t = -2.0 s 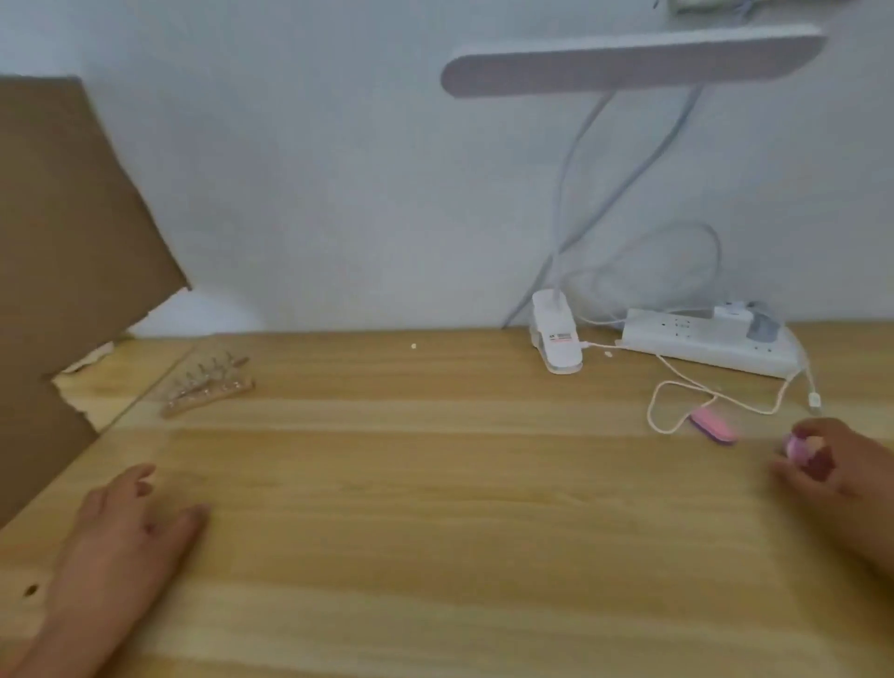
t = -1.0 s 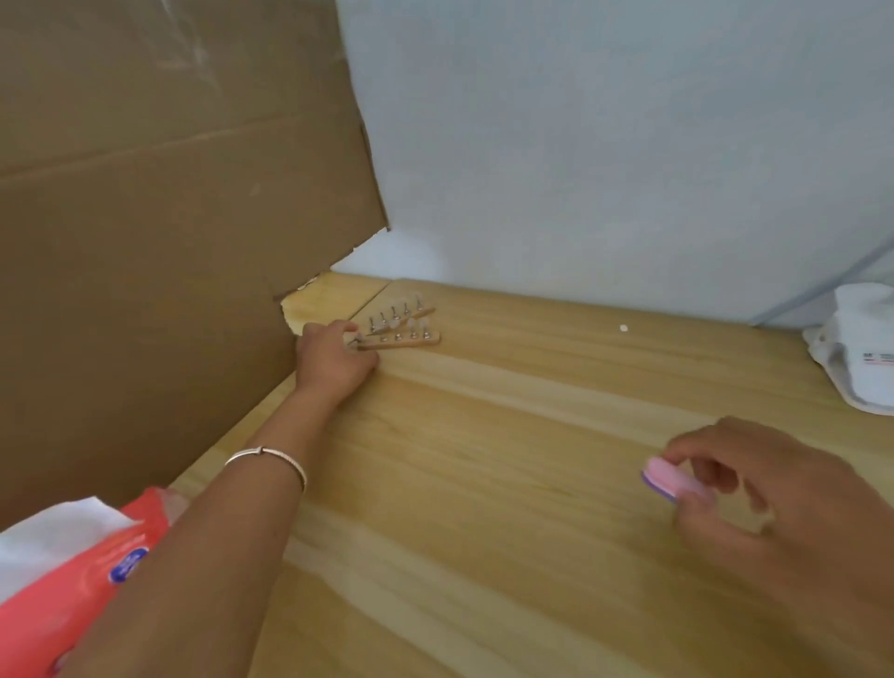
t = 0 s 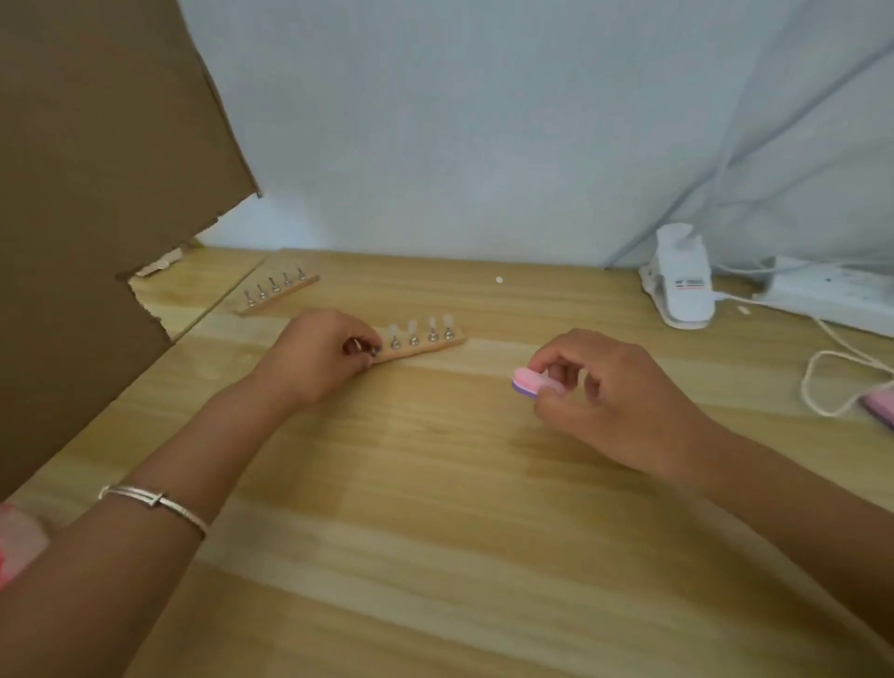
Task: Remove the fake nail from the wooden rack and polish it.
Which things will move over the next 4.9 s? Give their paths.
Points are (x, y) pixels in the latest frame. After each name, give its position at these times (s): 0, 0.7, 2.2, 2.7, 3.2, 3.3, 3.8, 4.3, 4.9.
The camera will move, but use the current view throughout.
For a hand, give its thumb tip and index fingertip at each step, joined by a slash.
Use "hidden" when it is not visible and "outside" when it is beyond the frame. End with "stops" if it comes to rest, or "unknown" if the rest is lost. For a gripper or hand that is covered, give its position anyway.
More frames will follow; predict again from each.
pink and purple nail buffer: (535, 383) outside outside (852, 621) (794, 638) (801, 629) (802, 628) (796, 640) (802, 645)
wooden nail rack: (415, 347) (748, 529) (772, 543) (786, 559) stops
metal nail holder peg: (373, 351) (675, 511) (714, 522) (784, 622) hidden hidden hidden hidden hidden
clear fake nail: hidden hidden (722, 520) (792, 618) hidden hidden hidden hidden hidden
clear fake nail on metal peg: (395, 340) (722, 512) (743, 526) stops
left hand: (364, 358)/(378, 345) (655, 513)/(701, 498) (720, 524)/(723, 520) (806, 649)/(816, 641) (798, 660)/(809, 647) (800, 661)/(809, 647) (800, 658)/(812, 649) (802, 657)/(826, 659) (802, 642)/(839, 652)
right hand: (534, 399)/(526, 386) (891, 547)/(884, 529) outside/(877, 508) (868, 638)/(833, 584) (861, 643)/(794, 605) (866, 633)/(800, 596) (868, 631)/(801, 593) (873, 647)/(796, 604) (860, 650)/(811, 621)

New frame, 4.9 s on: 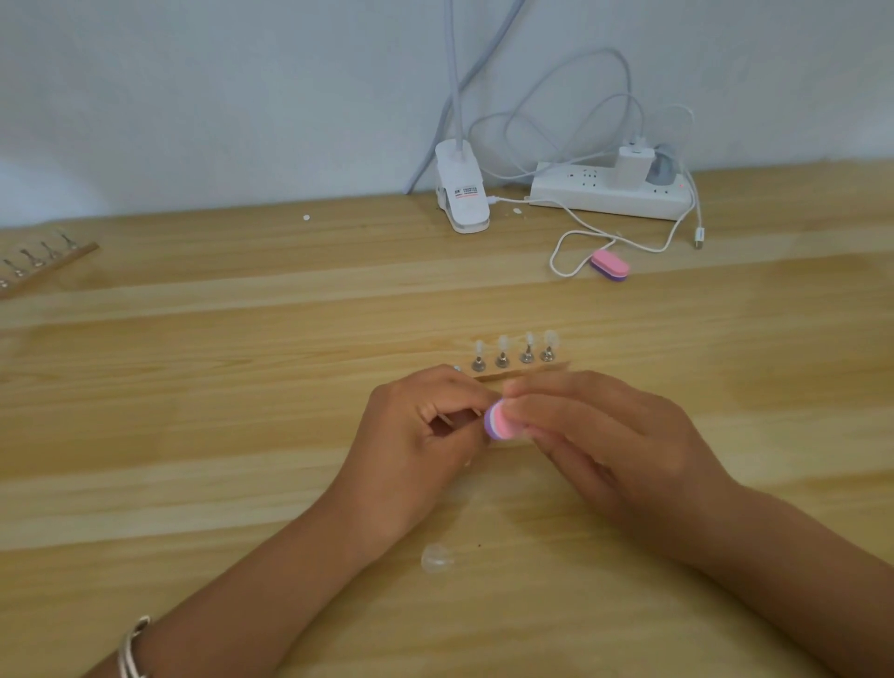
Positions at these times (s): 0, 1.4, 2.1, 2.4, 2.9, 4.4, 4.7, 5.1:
pink and purple nail buffer: (501, 421) (515, 406) (538, 394) (538, 398) (506, 433) (530, 405) (530, 409) (641, 336)
metal nail holder peg: hidden hidden (508, 416) (511, 421) hidden hidden hidden (479, 381)
clear fake nail: hidden hidden (516, 412) (516, 417) hidden hidden hidden (568, 430)
left hand: (507, 421)/(522, 417) (508, 413)/(529, 402) (515, 418)/(533, 412) (517, 425)/(527, 413) (518, 430)/(525, 408) (512, 420)/(536, 429) (514, 414)/(534, 427) (477, 384)/(496, 398)
right hand: (535, 411)/(505, 402) (542, 397)/(517, 381) (564, 389)/(541, 380) (561, 392)/(535, 382) (532, 422)/(504, 404) (557, 394)/(526, 381) (558, 396)/(526, 380) (633, 336)/(623, 319)

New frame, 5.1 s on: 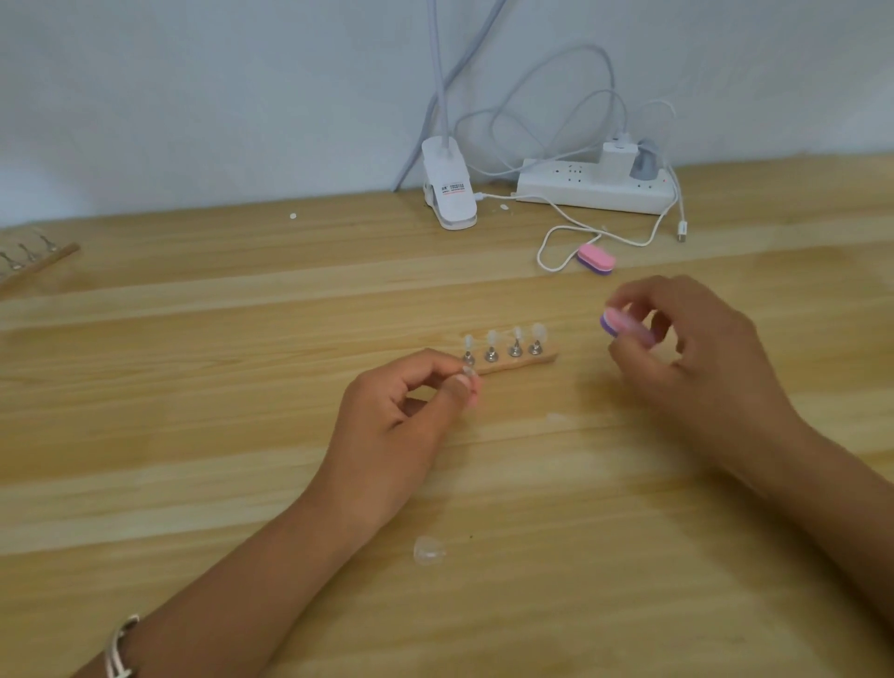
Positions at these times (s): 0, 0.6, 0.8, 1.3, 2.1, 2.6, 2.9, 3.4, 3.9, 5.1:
pink and purple nail buffer: (626, 327) hidden hidden hidden (620, 361) stops
metal nail holder peg: (468, 375) (504, 422) (507, 425) (505, 424) (501, 422) (500, 424) (495, 425) (494, 421) (497, 424) (489, 423)
clear fake nail: (556, 421) (547, 419) (544, 418) (526, 414) (503, 422) (502, 423) (501, 425) (499, 429) stops
left hand: (467, 378)/(485, 391) (502, 431)/(512, 419) (502, 437)/(513, 422) (499, 436)/(510, 423) (504, 436)/(509, 423) (505, 435)/(510, 422) (500, 432)/(507, 419) (498, 431)/(503, 420) (502, 430)/(504, 422) (492, 432)/(510, 424)
right hand: (619, 328)/(609, 311) (558, 425)/(565, 423) (556, 428)/(564, 423) (536, 419)/(524, 413) (513, 421)/(503, 410) (512, 424)/(501, 411) (507, 426)/(507, 420) (505, 427)/(500, 416) (505, 428)/(502, 423) (488, 407)/(491, 419)

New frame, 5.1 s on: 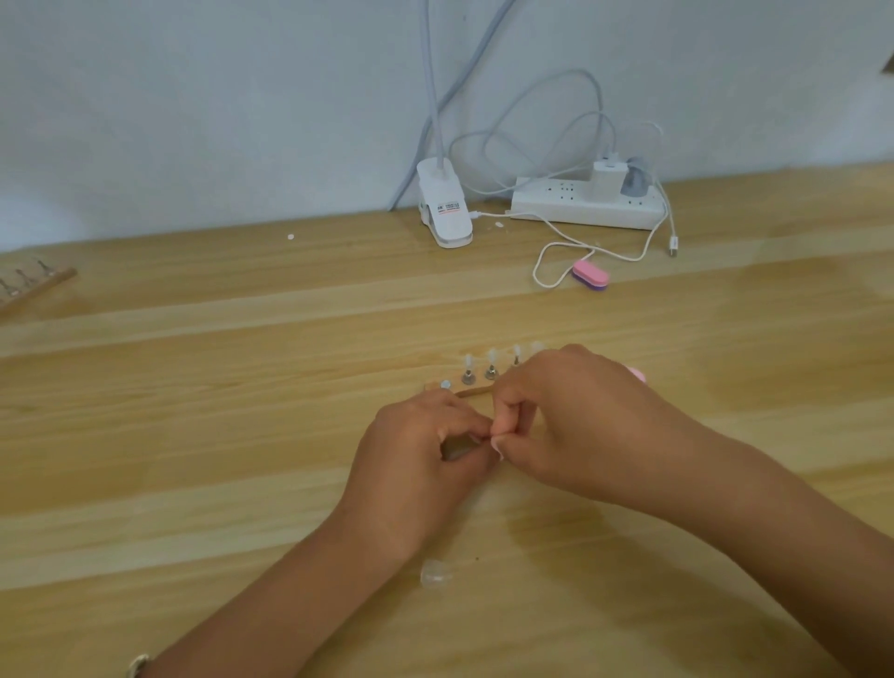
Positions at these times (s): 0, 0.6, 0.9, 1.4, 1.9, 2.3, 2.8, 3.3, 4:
pink and purple nail buffer: (637, 375) (609, 383) (588, 352) (495, 443) (510, 427) (500, 438) (529, 409) (506, 433) (525, 411)
metal nail holder peg: (492, 442) (493, 424) (494, 425) hidden hidden hidden (499, 424) (499, 427) (498, 431)
clear fake nail: (497, 447) (500, 419) (499, 420) hidden hidden hidden (506, 421) stops
left hand: (495, 451)/(512, 443) (498, 432)/(509, 421) (495, 428)/(508, 427) (507, 433)/(522, 437) (502, 433)/(522, 426) (503, 430)/(521, 425) (497, 424)/(518, 421) (500, 428)/(520, 423) (495, 431)/(511, 420)
right hand: (491, 426)/(494, 438) (610, 376)/(598, 379) (589, 373)/(579, 343) (520, 436)/(489, 426) (536, 420)/(508, 403) (524, 428)/(499, 415) (550, 403)/(527, 395) (533, 424)/(506, 423) (546, 407)/(521, 395)

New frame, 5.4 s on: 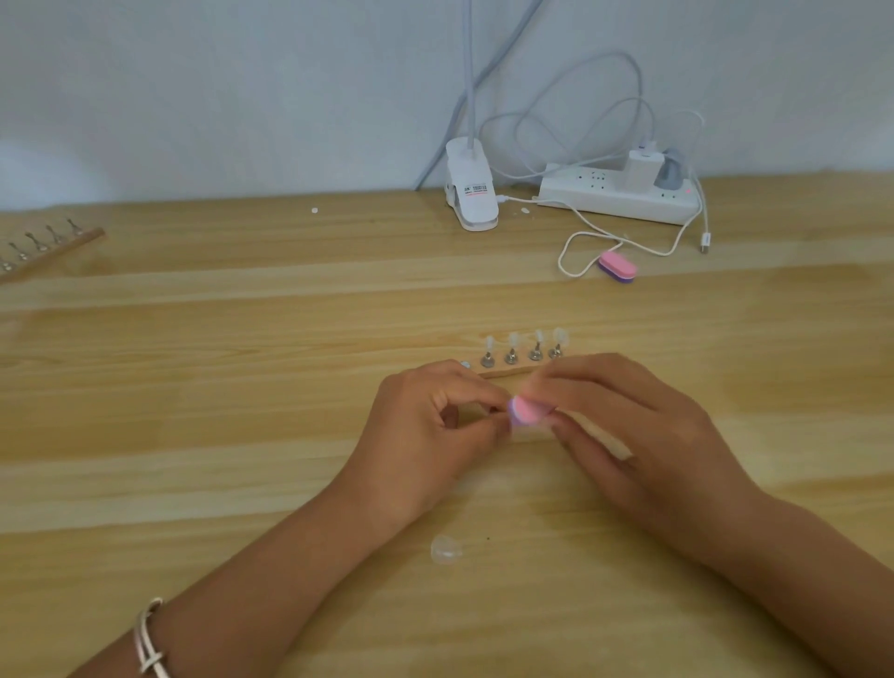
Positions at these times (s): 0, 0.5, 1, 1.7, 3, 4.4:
pink and purple nail buffer: (529, 410) (532, 390) (507, 420) (513, 423) (529, 406) (513, 426)
right hand: (554, 404)/(530, 384) (556, 393)/(529, 374) (531, 414)/(509, 396) (547, 414)/(514, 405) (566, 399)/(536, 395) (541, 417)/(512, 407)

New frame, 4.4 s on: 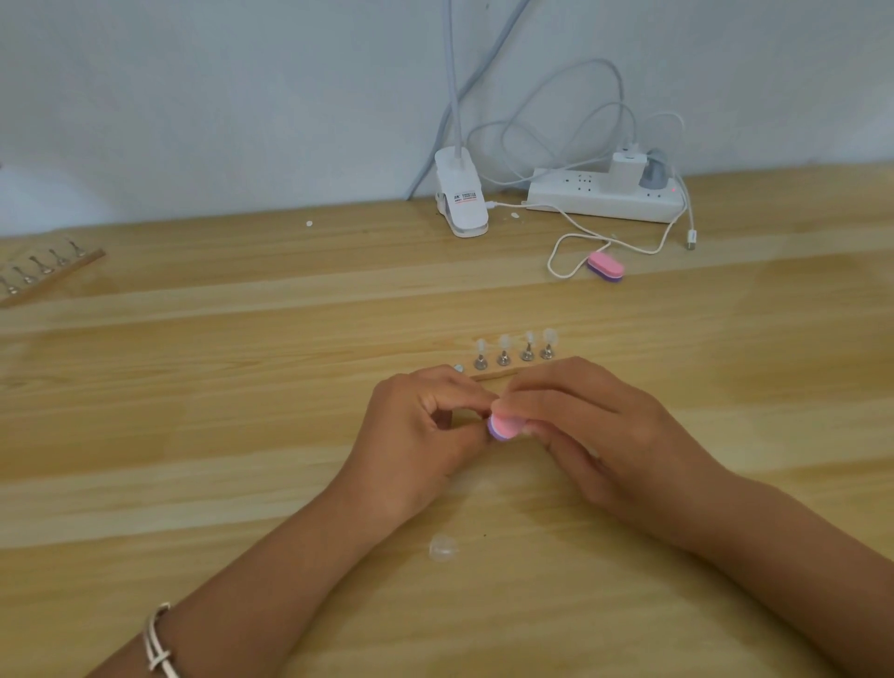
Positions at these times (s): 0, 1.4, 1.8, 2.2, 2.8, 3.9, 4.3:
pink and purple nail buffer: (506, 425) (556, 368) (536, 387) (537, 386) (549, 377) stops
wooden nail rack: (503, 369) (503, 369) (503, 369) (503, 368) (479, 397) stops
metal nail holder peg: hidden (471, 363) (455, 358) (454, 362) (425, 388) stops
clear fake nail: hidden (475, 356) (455, 348) (454, 352) (424, 378) hidden hidden
clear fake nail on metal peg: (481, 358) (481, 358) (481, 358) (481, 358) (453, 384) stops
left hand: (507, 431)/(517, 408) (479, 370)/(482, 361) (466, 362)/(465, 355) (470, 367)/(466, 360) (437, 398)/(435, 385) (459, 402)/(455, 388) (458, 395)/(460, 384)
right hand: (533, 415)/(504, 407) (575, 374)/(554, 367) (558, 381)/(536, 373) (558, 381)/(536, 375) (563, 382)/(545, 374) stops

